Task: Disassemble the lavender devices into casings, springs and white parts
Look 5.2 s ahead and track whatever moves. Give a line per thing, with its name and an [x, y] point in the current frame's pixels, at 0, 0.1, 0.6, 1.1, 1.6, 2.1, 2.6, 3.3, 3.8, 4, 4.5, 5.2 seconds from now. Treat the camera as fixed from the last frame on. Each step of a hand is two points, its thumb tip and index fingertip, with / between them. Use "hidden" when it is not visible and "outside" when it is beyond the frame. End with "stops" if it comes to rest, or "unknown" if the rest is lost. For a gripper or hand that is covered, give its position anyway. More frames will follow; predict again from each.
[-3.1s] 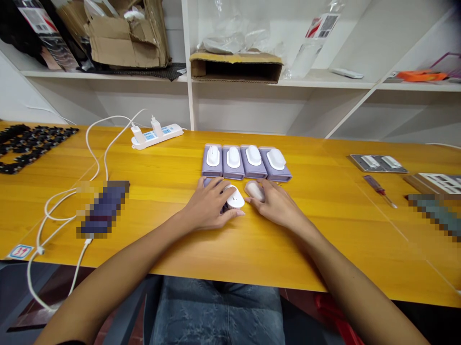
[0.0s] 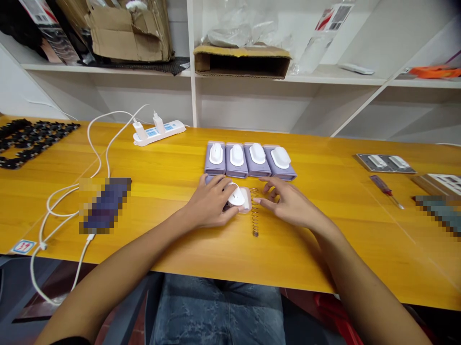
lavender casing with keyhole slots: [210, 182] [210, 182] [202, 186] [193, 189] [182, 192] [177, 193] [169, 190] [150, 185] stops
white oval plastic part: [236, 196] [236, 196] [232, 199] [219, 190] [211, 188] [203, 186] [196, 182] [181, 179] [172, 176] [168, 176] stops
white cylinder in clear cap: [245, 199] [245, 199] [241, 199] [230, 201] [223, 199] [217, 197] [210, 194] [191, 182] hidden hidden hidden [187, 186]
metal coil spring: [255, 212] [255, 212] [249, 207] [240, 208] [230, 201] [225, 192] [220, 190] [199, 180] [195, 177] [196, 178] [198, 181] [201, 187]
lavender device with white oval: [215, 157] [215, 157] [215, 157] [215, 157] [215, 157] [215, 157] [215, 157] [215, 157] [215, 157] [215, 157] [215, 157] [221, 146]
left hand: [240, 207]/[238, 192] [240, 207]/[238, 191] [244, 213]/[242, 189] [238, 225]/[241, 203] [237, 213]/[228, 196] [232, 204]/[216, 178] [218, 201]/[208, 185] [197, 185]/[188, 179] [194, 185]/[186, 174] [203, 182]/[197, 167] [199, 177]/[199, 173] [214, 161]/[207, 141]
right hand: [257, 198]/[256, 182] [256, 202]/[251, 186] [251, 201]/[243, 187] [243, 209]/[232, 195] [240, 208]/[231, 198] [236, 217]/[221, 195] [234, 217]/[221, 197] [236, 215]/[224, 198] [236, 214]/[224, 198] [236, 213]/[224, 198] [237, 212]/[225, 198] [237, 209]/[226, 198]

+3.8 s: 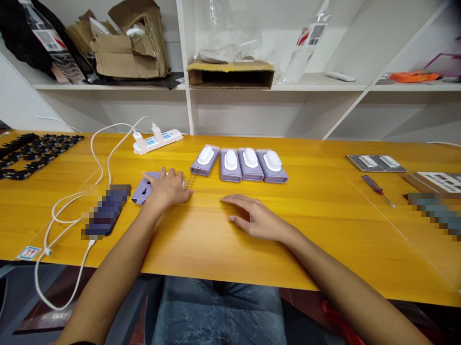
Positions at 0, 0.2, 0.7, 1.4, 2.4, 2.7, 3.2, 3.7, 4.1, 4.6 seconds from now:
lavender casing with keyhole slots: [145, 188] [147, 189] [147, 189] [147, 189] [147, 189] [143, 188] [157, 177] [165, 174] stops
white oval plastic part: [168, 183] [165, 182] [165, 182] [165, 182] [165, 182] [168, 182] [179, 171] [183, 168] stops
white cylinder in clear cap: hidden hidden hidden [182, 191] [182, 191] [180, 188] [190, 181] [191, 180] stops
metal coil spring: [190, 182] [191, 183] [192, 187] [194, 192] [194, 192] [194, 192] [209, 177] [205, 168] [209, 169] [204, 172]
lavender device with white oval: [205, 160] [205, 160] [205, 160] [213, 153] [262, 219] [255, 220] [254, 221] [253, 219] [250, 215] [247, 201]
left hand: [191, 190]/[183, 180] [198, 187]/[193, 173] [195, 182]/[195, 179] [210, 167]/[203, 148] [246, 239]/[243, 203] [192, 195]/[178, 172] [197, 189]/[187, 168] [220, 191]/[219, 179] [231, 195]/[219, 187] [239, 221]/[236, 194]
right hand: [230, 216]/[219, 201] [231, 216]/[219, 202] [231, 215]/[220, 202] [231, 212]/[221, 201] [261, 172]/[254, 185] [253, 176]/[251, 189] [251, 177]/[249, 189] [251, 177]/[250, 190] [252, 176]/[252, 191] [257, 174]/[258, 190]

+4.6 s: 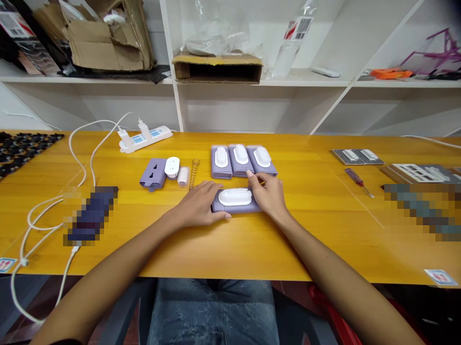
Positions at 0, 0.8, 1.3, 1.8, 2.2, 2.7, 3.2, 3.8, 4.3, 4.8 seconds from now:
lavender device with white oval: [236, 199] [232, 185] [227, 181] [228, 185] [227, 187] stops
white plastic cylinder: hidden hidden hidden [255, 177] [247, 179] stops
left hand: [230, 219]/[227, 191] [223, 184]/[214, 183] [214, 172]/[203, 188] [224, 184]/[210, 171] [234, 204]/[223, 170] [222, 203]/[220, 178] stops
right hand: [247, 171]/[249, 186] [252, 166]/[245, 177] [246, 174]/[242, 182] [247, 174]/[247, 183] [241, 178]/[241, 174] [237, 181]/[240, 181] [238, 181]/[243, 187] [238, 183]/[243, 189] [239, 183]/[246, 192] [243, 183]/[248, 192]

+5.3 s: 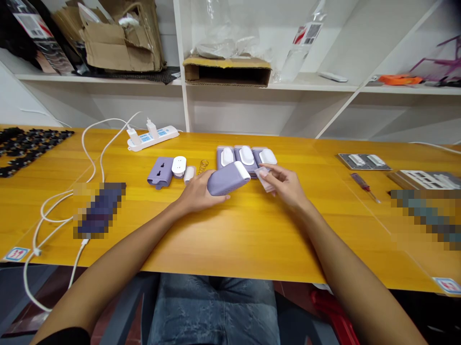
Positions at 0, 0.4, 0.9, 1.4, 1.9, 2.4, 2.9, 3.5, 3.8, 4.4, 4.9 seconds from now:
lavender device with white oval: [228, 179] [224, 180] [232, 198] [235, 197] [231, 197] [221, 196] [218, 196] [215, 197] [215, 197] [212, 194] [211, 192]
clear plastic cap: [265, 178] [251, 193] hidden hidden hidden hidden hidden hidden hidden hidden [249, 195]
white plastic cylinder: [243, 171] [236, 158] [256, 178] [254, 175] [244, 182] [241, 186] [240, 193] [239, 195] [239, 195] [240, 190] [252, 182]
left hand: [228, 197]/[219, 174] [232, 190]/[225, 180] [229, 194]/[237, 207] [235, 194]/[232, 185] [243, 213]/[236, 178] [250, 212]/[237, 178] [245, 204]/[231, 188] [243, 205]/[232, 190] [244, 204]/[233, 192] [244, 202]/[232, 186] [243, 199]/[229, 183]
right hand: [259, 173]/[256, 170] [247, 186]/[248, 178] [255, 182]/[249, 183] [252, 175]/[255, 188] [241, 183]/[239, 187] [243, 192]/[236, 187] [243, 198]/[236, 191] [239, 197]/[233, 191] [240, 197]/[234, 193] [244, 193]/[237, 188] [258, 175]/[253, 180]

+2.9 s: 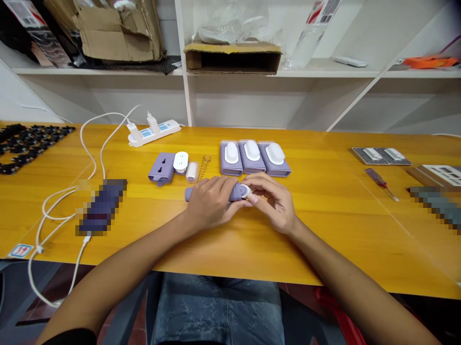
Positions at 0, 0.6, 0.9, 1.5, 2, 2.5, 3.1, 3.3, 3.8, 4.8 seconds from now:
lavender device with white oval: [221, 194] [218, 194] [218, 195] [215, 192] [214, 190] [216, 184] stops
clear plastic cap: hidden hidden hidden hidden [255, 193] hidden hidden hidden [237, 208] [252, 188]
white plastic cylinder: [246, 192] [244, 193] [245, 193] [246, 188] [259, 179] [249, 191] [243, 202] [243, 202] [237, 209] [252, 188]
left hand: [251, 203]/[235, 185] [248, 203]/[236, 187] [249, 203]/[237, 189] [249, 200]/[236, 183] [248, 197]/[234, 180] [240, 187]/[228, 172] [240, 187]/[230, 173] [240, 188]/[230, 174] [237, 184]/[226, 169] [240, 185]/[227, 170]
right hand: [248, 196]/[241, 188] [244, 195]/[237, 188] [245, 195]/[239, 191] [250, 190]/[242, 186] [265, 171]/[259, 177] [244, 189]/[243, 182] [245, 187]/[243, 188] [254, 186]/[245, 180] [237, 215]/[231, 206] [251, 192]/[247, 180]

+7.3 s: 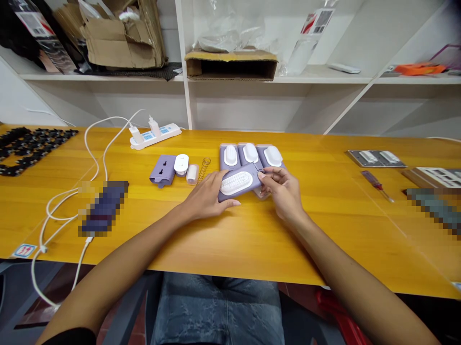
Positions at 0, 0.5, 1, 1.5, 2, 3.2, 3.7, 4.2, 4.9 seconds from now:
lavender device with white oval: [237, 182] [239, 182] [234, 179] [223, 185] [224, 188] stops
left hand: [238, 205]/[232, 171] [234, 200]/[231, 171] [232, 189]/[214, 157] [202, 166]/[206, 158] [230, 198]/[214, 155] [238, 192]/[223, 159] [238, 185]/[223, 159] stops
right hand: [257, 173]/[266, 171] [262, 172]/[264, 166] [260, 178]/[252, 166] [238, 210]/[230, 192] [234, 219]/[231, 204] [235, 206]/[237, 182] [232, 208]/[238, 178] [233, 202]/[238, 177] [235, 197]/[240, 177]

